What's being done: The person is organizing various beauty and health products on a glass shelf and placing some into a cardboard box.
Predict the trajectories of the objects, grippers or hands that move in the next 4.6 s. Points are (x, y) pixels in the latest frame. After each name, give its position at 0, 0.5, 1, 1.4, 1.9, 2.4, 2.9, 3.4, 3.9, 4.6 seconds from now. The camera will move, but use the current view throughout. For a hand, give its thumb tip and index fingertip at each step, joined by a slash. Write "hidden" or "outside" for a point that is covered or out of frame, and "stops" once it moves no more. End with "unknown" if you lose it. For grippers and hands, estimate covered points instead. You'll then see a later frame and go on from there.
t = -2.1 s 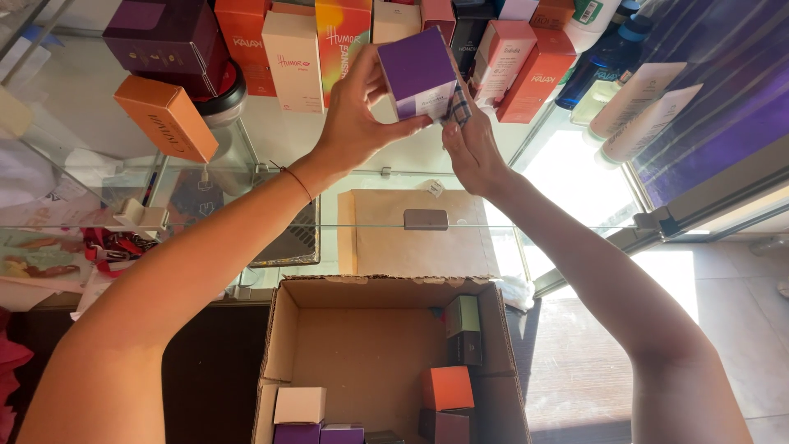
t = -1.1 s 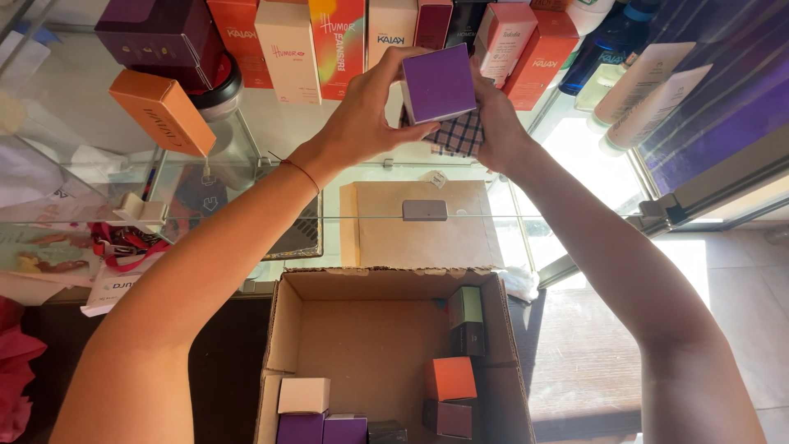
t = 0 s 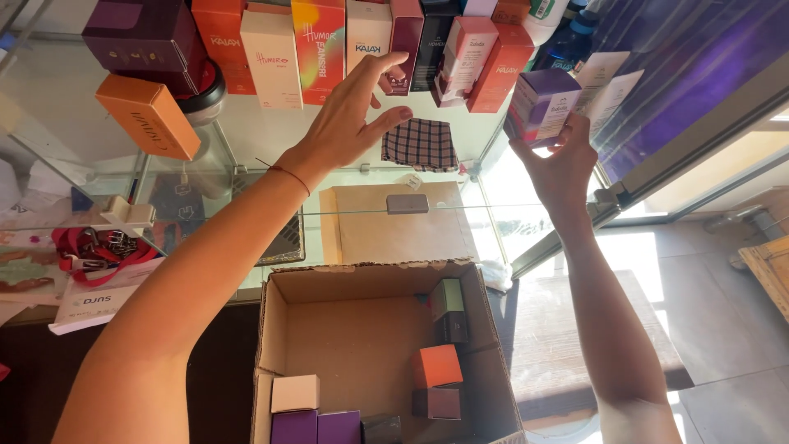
purple and white product carton: (544, 106) (533, 91) (529, 89) (536, 87) stops
purple Tododia product carton: (293, 428) (293, 428) (293, 428) (293, 428) (293, 428) (293, 428) (295, 431) (298, 425) (319, 347) (388, 233)
small orange carton: (438, 366) (438, 366) (438, 366) (438, 366) (432, 353) (404, 343) (411, 350) stops
left hand: (409, 111)/(406, 59) (404, 106)/(401, 73) (402, 105)/(397, 74) (400, 100)/(396, 84) (388, 92)/(382, 81) (385, 89)/(378, 80) (384, 88)/(377, 77) (384, 86)/(374, 76) (385, 87)/(374, 76) (375, 83)/(374, 77)
right hand: (510, 138)/(557, 118) (504, 119)/(563, 62) (562, 123)/(557, 49) (452, 287)/(447, 262) (462, 387)/(425, 369) (431, 404)/(395, 355) outside/(280, 411) outside/(294, 401) (323, 380)/(319, 323) (400, 242)/(402, 197)

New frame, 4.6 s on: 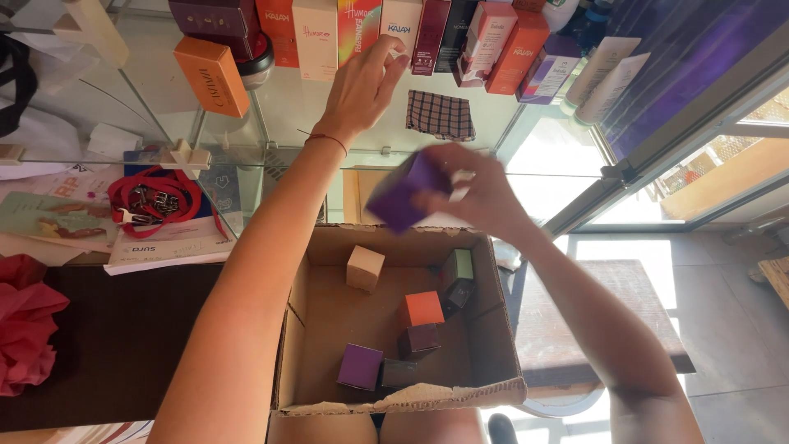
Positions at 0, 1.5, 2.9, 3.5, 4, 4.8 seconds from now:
purple Tododia product carton: (408, 192) (413, 68) (421, 66) (425, 64) (425, 64) (424, 71)
left hand: (403, 58)/(402, 55) (432, 94)/(418, 39) (426, 93)/(414, 36) (429, 89)/(428, 56) (428, 87)/(428, 57) (424, 103)/(445, 48)
right hand: (418, 198)/(422, 160) (433, 65)/(425, 41) (455, 53)/(444, 29) (472, 63)/(432, 63) (435, 66)/(442, 84) (433, 76)/(438, 54)

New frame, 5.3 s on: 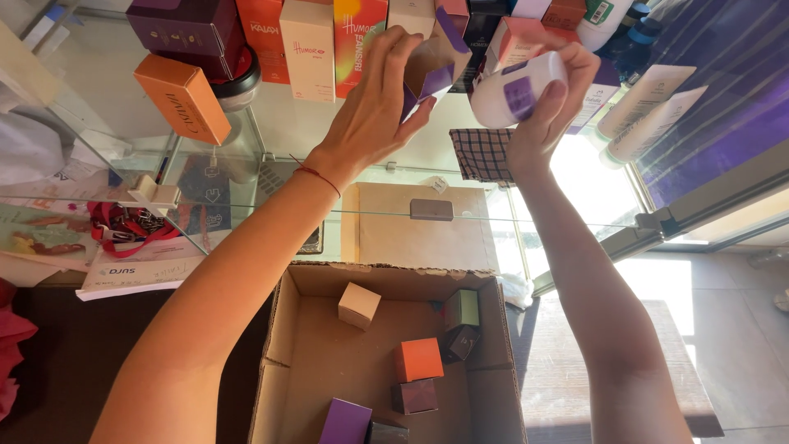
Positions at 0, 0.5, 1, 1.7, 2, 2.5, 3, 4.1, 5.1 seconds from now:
checkered cloth: (482, 155) (482, 155) (493, 160) (425, 107) (422, 119) (466, 133) (433, 136) (444, 130) (449, 118)
purple Tododia product carton: (430, 68) (426, 54) (412, 48) stops
white roll-on bottle with purple label: (518, 90) (429, 134) (434, 123) (402, 128) (396, 127) (421, 102) (424, 81) (417, 105) (425, 101)
left hand: (433, 95)/(422, 41) (421, 77)/(427, 42) (444, 161)/(434, 105) (439, 148)/(439, 93) (437, 144)/(434, 87) (438, 131)/(439, 83) (416, 84)/(442, 75) (425, 103)/(445, 94) (428, 103)/(453, 108)
right hand: (561, 87)/(551, 64) (429, 128)/(438, 105) (454, 226)/(460, 149) (427, 125)/(423, 80) (419, 136)/(421, 98) (441, 139)/(458, 112) (430, 151)/(425, 121) (443, 143)/(439, 101) (448, 132)/(455, 88)

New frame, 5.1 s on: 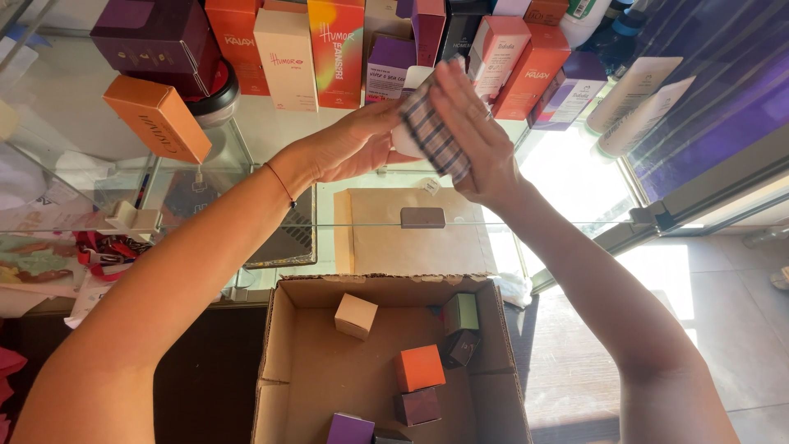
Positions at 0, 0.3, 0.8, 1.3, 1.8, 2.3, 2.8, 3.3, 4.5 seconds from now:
checkered cloth: (435, 126) (424, 139) (436, 115) (457, 81) (462, 107) (451, 153) (417, 156) stops
purple Tododia product carton: (390, 67) (390, 67) (390, 67) (390, 67) (390, 67) (390, 67) (390, 67) (402, 85) (401, 90)
white roll-on bottle with purple label: (411, 109) (418, 75) (413, 85) (441, 132) (444, 139) (432, 115) (415, 86) (444, 52) (409, 79)
left hand: (412, 111)/(440, 113) (399, 91)/(424, 83) (418, 129)/(432, 86) (435, 155)/(442, 99) (435, 162)/(444, 108) (432, 148)/(425, 85) (426, 133)/(401, 61) (410, 88)/(392, 69) (409, 104)/(399, 104)
right hand: (435, 139)/(439, 94) (430, 161)/(419, 117) (438, 144)/(446, 76) (488, 98)/(449, 73) (429, 156)/(454, 91) (461, 87)/(445, 106) (407, 116)/(433, 51) (436, 89)/(494, 35) (427, 67)/(425, 90)

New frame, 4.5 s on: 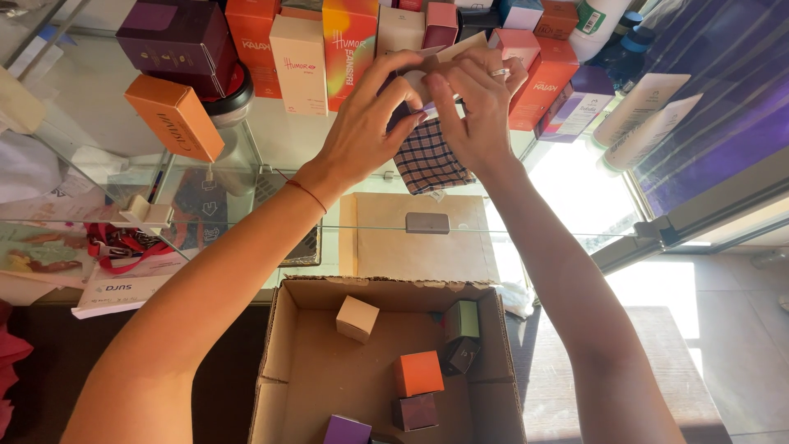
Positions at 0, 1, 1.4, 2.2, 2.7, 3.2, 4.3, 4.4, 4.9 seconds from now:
checkered cloth: (432, 158) (432, 158) (432, 158) (479, 212) (436, 65) (443, 100) (449, 112) (421, 121) (446, 85)
purple Tododia product carton: (413, 96) (407, 91) (401, 89) (421, 92) (429, 107) (425, 117) (424, 56) (428, 56) (418, 100)
left hand: (420, 111)/(410, 110) (423, 106)/(414, 82) (416, 100)/(400, 67) (439, 120)/(430, 80) (443, 138)/(428, 88) (443, 138)/(434, 90) (398, 42)/(434, 48) (395, 45)/(435, 68) (403, 58)/(443, 84)
right hand: (440, 75)/(436, 98) (426, 81)/(418, 70) (416, 87)/(410, 75) (485, 245)/(477, 214) (454, 87)/(421, 42) (462, 112)/(434, 87) (439, 140)/(441, 119) (416, 143)/(419, 128) (448, 114)/(443, 78)

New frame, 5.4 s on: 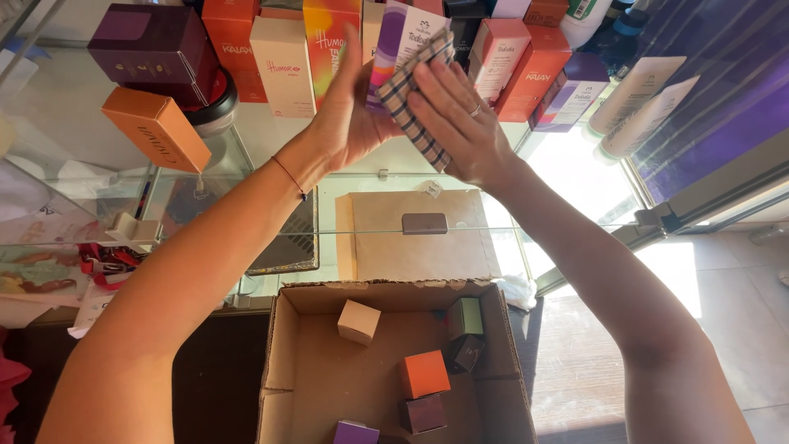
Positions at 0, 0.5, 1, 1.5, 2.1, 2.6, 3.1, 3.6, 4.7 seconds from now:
checkered cloth: (413, 101) (412, 124) (486, 55) (452, 111) (450, 155) (434, 140) (423, 154) stops
purple Tododia product carton: (406, 49) (414, 53) (417, 67) (424, 85) (445, 110) (414, 72) (431, 76) (644, 13) (613, 42)
left hand: (352, 33)/(435, 58) (381, 46)/(420, 60) (387, 48)/(415, 48) (403, 86)/(389, 26) (443, 148)/(445, 60) (426, 116)/(395, 27) (438, 140)/(406, 37) (445, 126)/(418, 45) (444, 123)/(428, 57)
right hand: (412, 121)/(413, 98) (409, 139)/(405, 114) (482, 76)/(499, 23) (470, 79)/(438, 73) (484, 59)/(403, 82) (472, 61)/(426, 90) (419, 112)/(462, 44) (631, 15)/outside (595, 38)/outside

